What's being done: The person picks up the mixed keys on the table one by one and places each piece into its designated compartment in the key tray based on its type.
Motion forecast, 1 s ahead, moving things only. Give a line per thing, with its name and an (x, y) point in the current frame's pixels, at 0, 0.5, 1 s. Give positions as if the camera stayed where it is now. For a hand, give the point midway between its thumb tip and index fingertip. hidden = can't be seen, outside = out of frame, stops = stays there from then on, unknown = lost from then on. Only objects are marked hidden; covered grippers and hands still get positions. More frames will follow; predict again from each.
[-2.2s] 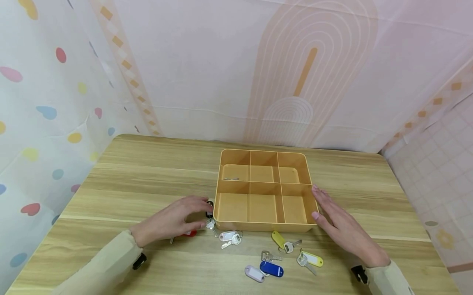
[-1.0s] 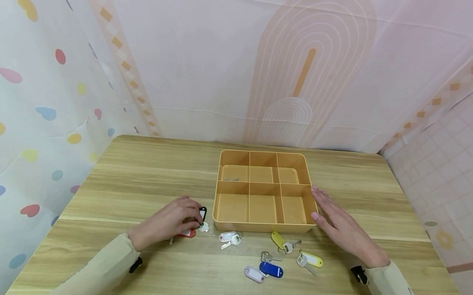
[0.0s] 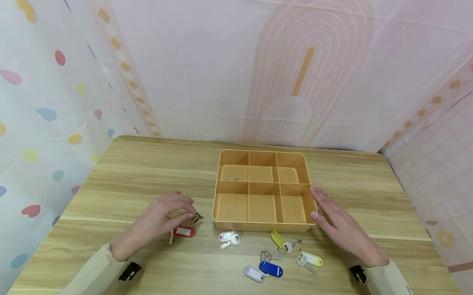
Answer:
key with black tag: (196, 217) (198, 210) (211, 194)
left hand: (183, 215) (186, 205) (199, 188)

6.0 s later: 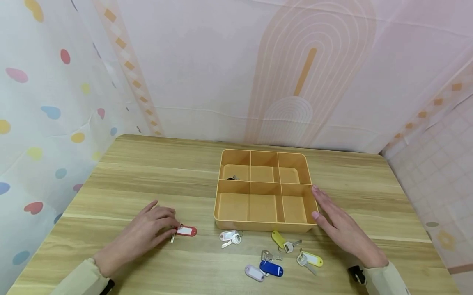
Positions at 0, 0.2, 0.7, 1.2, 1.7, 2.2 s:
key with red tag: (184, 232) (184, 233) (181, 230) (183, 221) (199, 215) (224, 199)
left hand: (168, 229) (169, 230) (167, 224) (170, 216) (188, 205) (215, 190)

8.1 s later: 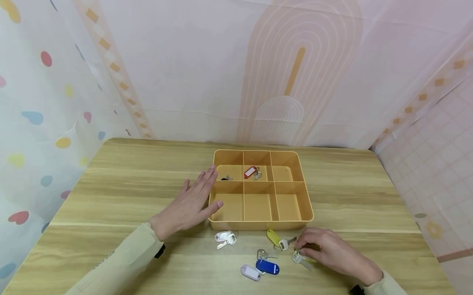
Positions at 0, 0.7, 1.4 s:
key with yellow tag: (304, 256) (304, 256) (312, 224)
right hand: (285, 250) (291, 246) (303, 219)

